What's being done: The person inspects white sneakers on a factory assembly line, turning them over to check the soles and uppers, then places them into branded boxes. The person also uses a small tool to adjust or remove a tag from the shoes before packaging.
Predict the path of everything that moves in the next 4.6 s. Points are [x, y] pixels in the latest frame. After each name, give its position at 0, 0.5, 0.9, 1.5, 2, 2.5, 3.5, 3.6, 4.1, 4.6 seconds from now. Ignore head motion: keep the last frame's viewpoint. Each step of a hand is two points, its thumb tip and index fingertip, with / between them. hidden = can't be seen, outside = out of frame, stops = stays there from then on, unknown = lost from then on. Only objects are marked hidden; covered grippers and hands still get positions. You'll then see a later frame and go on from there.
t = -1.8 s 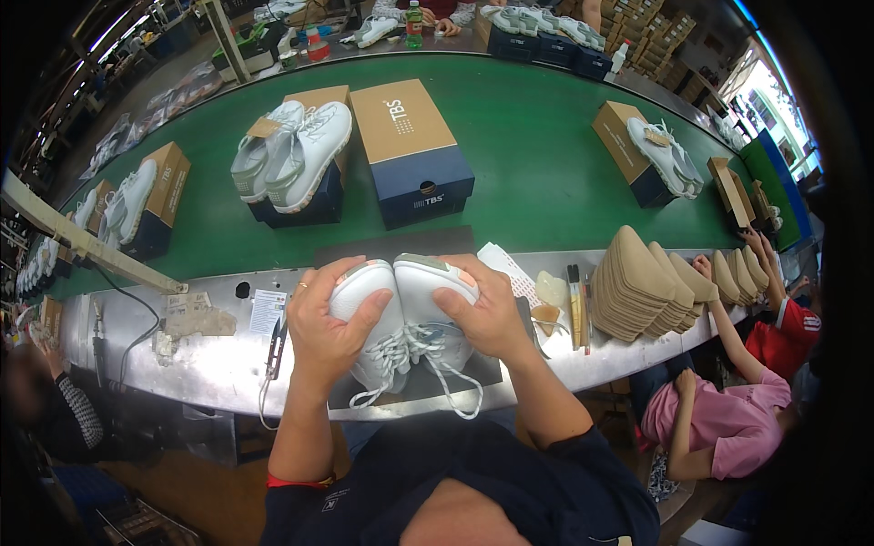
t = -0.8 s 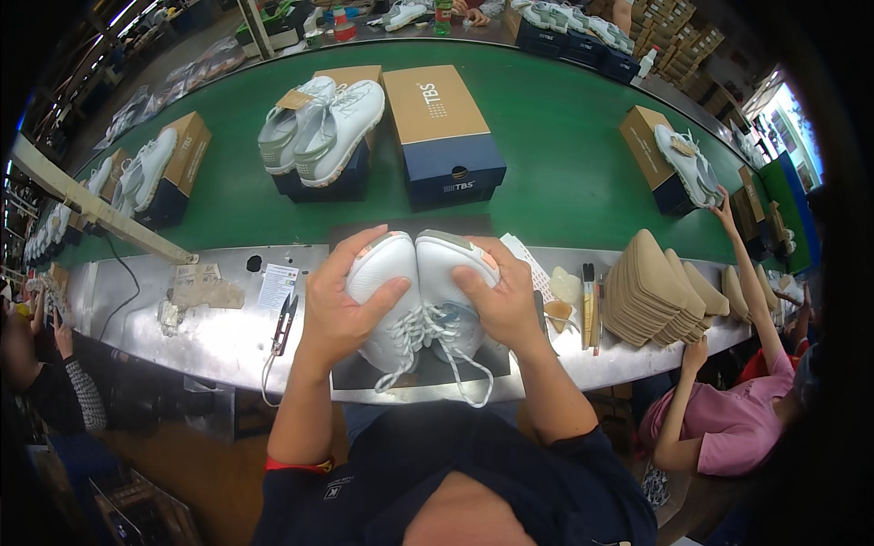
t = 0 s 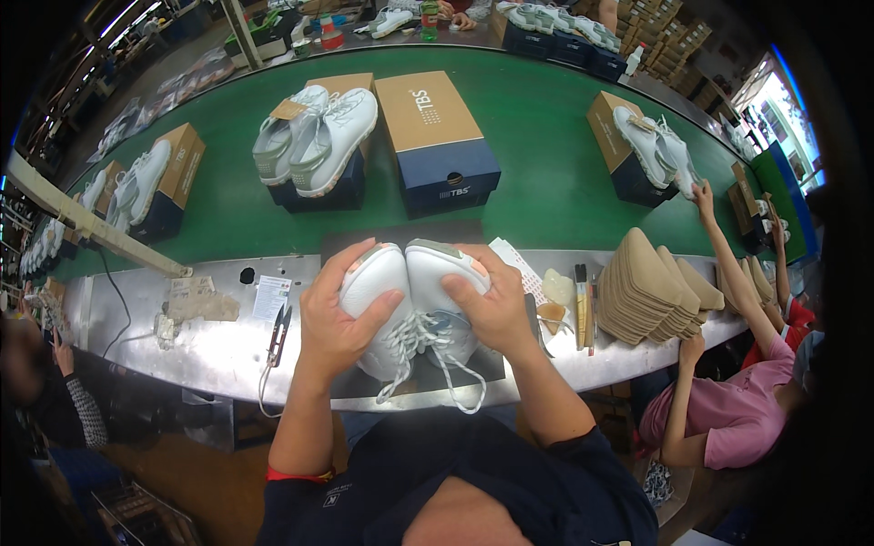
white sneaker with brown hang tag: [381, 308] [371, 312] [367, 372] hidden hidden [403, 365] [374, 292] stops
white sneaker with round tag: [444, 300] [435, 304] [435, 341] [446, 344] [448, 351] [460, 339] [442, 289] stops
closed tan and navy TBS shoe box: [436, 139] [436, 139] [436, 139] [400, 132] [308, 133] [339, 143] stops
shoe box topped with a pair of white sneakers: [317, 143] [317, 143] [317, 143] [310, 141] [229, 151] [252, 152] stops
left hand: [396, 294]/[371, 243] [389, 305]/[364, 251] [416, 343]/[413, 297] [431, 361]/[430, 320] [434, 366]/[433, 328] [435, 332]/[426, 289] [366, 261]/[355, 232] [365, 263]/[354, 234] [366, 270]/[354, 239] [370, 274]/[355, 241]
right hand: [440, 281]/[445, 251] [431, 289]/[438, 256] [463, 254]/[447, 233] [417, 172]/[431, 152] [344, 167]/[347, 148] outside [452, 249]/[448, 229] [450, 251]/[447, 230] [452, 256]/[449, 232] [456, 258]/[453, 232]

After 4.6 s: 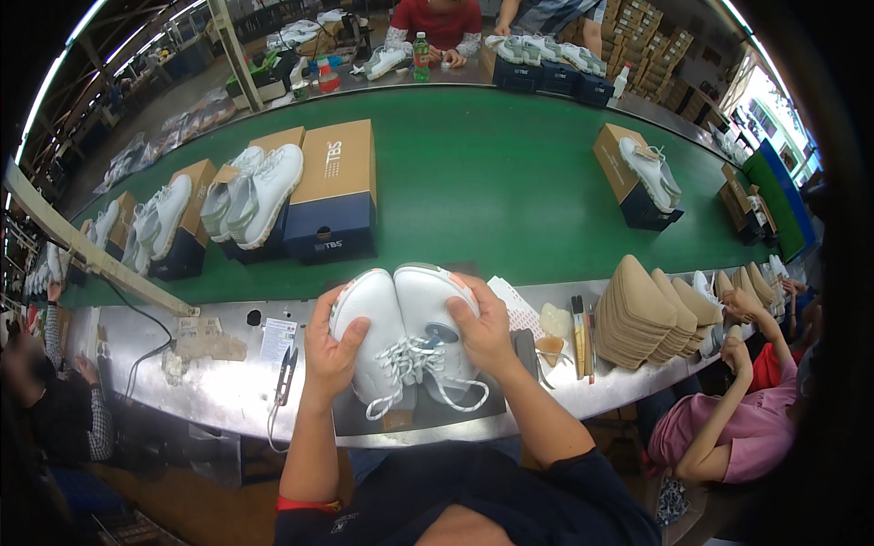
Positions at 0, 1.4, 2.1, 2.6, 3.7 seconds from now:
white sneaker with brown hang tag: [373, 339] [359, 326] [359, 303] [374, 308] [380, 329]
white sneaker with round tag: [437, 333] [426, 314] [433, 298] [443, 299] [449, 313]
left hand: [366, 317]/[353, 287] [337, 321]/[337, 309] [379, 371]/[359, 342] [393, 367]/[367, 340] [386, 373]/[384, 337]
right hand: [446, 300]/[445, 275] [440, 313]/[445, 301] [450, 354]/[460, 323] [459, 353]/[472, 319] [486, 339]/[457, 327]

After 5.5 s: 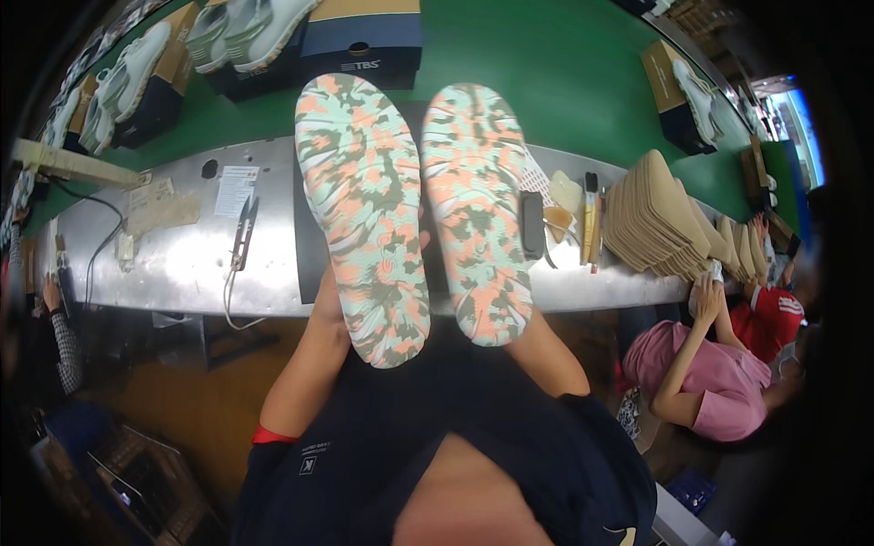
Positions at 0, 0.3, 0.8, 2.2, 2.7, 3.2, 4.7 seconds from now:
white sneaker with brown hang tag: [363, 216] [358, 218] [395, 190] [368, 196] [338, 175] [350, 168] [345, 122]
white sneaker with round tag: [477, 212] [470, 213] [464, 191] [458, 180] [430, 170] [432, 150] [391, 288]
left hand: [359, 225]/[394, 201] [328, 225]/[395, 204] [374, 231]/[367, 193] [350, 161]/[347, 116] [284, 155]/[301, 136] [319, 219]/[332, 203] [366, 198]/[348, 160]
right hand: [485, 203]/[445, 196] [480, 208]/[438, 197] [474, 212]/[467, 180] [511, 147]/[475, 132] [447, 144]/[449, 138] [442, 188]/[439, 177] [379, 210]/[367, 214]

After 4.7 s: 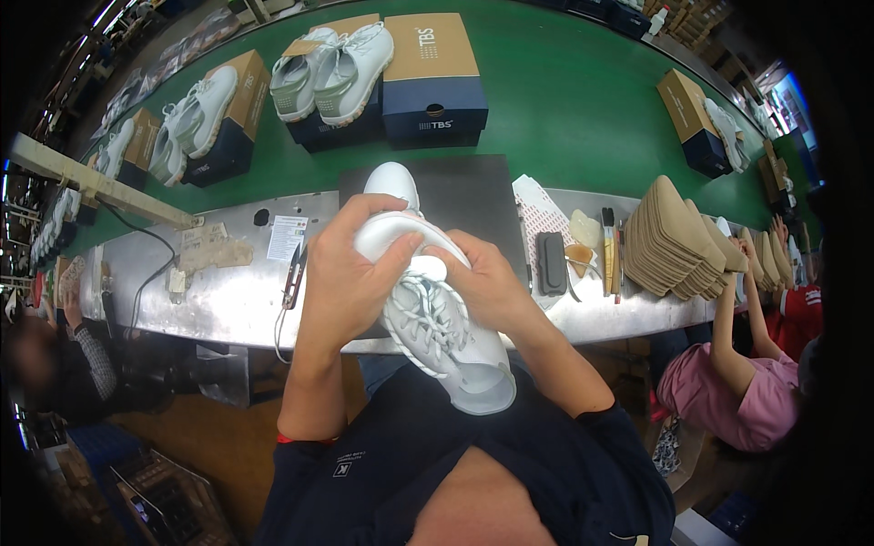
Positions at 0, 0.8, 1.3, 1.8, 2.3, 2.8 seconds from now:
white sneaker with round tag: [437, 314] [432, 318] [428, 288] [435, 272] [466, 260] [498, 247]
left hand: [417, 239]/[402, 209] [400, 242]/[392, 210] [425, 237]/[415, 187] [451, 235]/[418, 196] [481, 230]/[452, 190] [509, 222]/[487, 180]
right hand: [426, 250]/[416, 257] [409, 246]/[395, 249] [443, 230]/[431, 228] [540, 202]/[540, 186] [541, 202]/[541, 196] [552, 205]/[558, 204]

